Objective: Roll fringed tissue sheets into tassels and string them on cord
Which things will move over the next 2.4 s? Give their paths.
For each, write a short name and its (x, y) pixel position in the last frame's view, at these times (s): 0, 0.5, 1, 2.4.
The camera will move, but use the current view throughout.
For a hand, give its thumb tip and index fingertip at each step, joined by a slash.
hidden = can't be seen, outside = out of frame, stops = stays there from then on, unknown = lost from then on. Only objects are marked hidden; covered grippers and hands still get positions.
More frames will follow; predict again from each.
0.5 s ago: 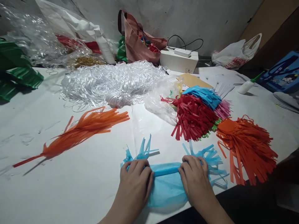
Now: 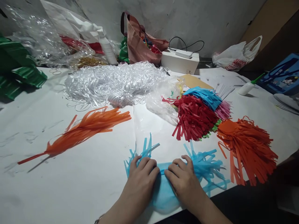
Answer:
light blue fringed tissue sheet: (163, 170) (162, 172) (168, 169) (288, 130)
left hand: (153, 172)/(160, 174) (156, 171)/(157, 177) (153, 169)/(155, 174) (156, 167)/(159, 153)
right hand: (170, 173)/(167, 177) (169, 171)/(169, 176) (183, 166)/(181, 173) (294, 136)/(287, 134)

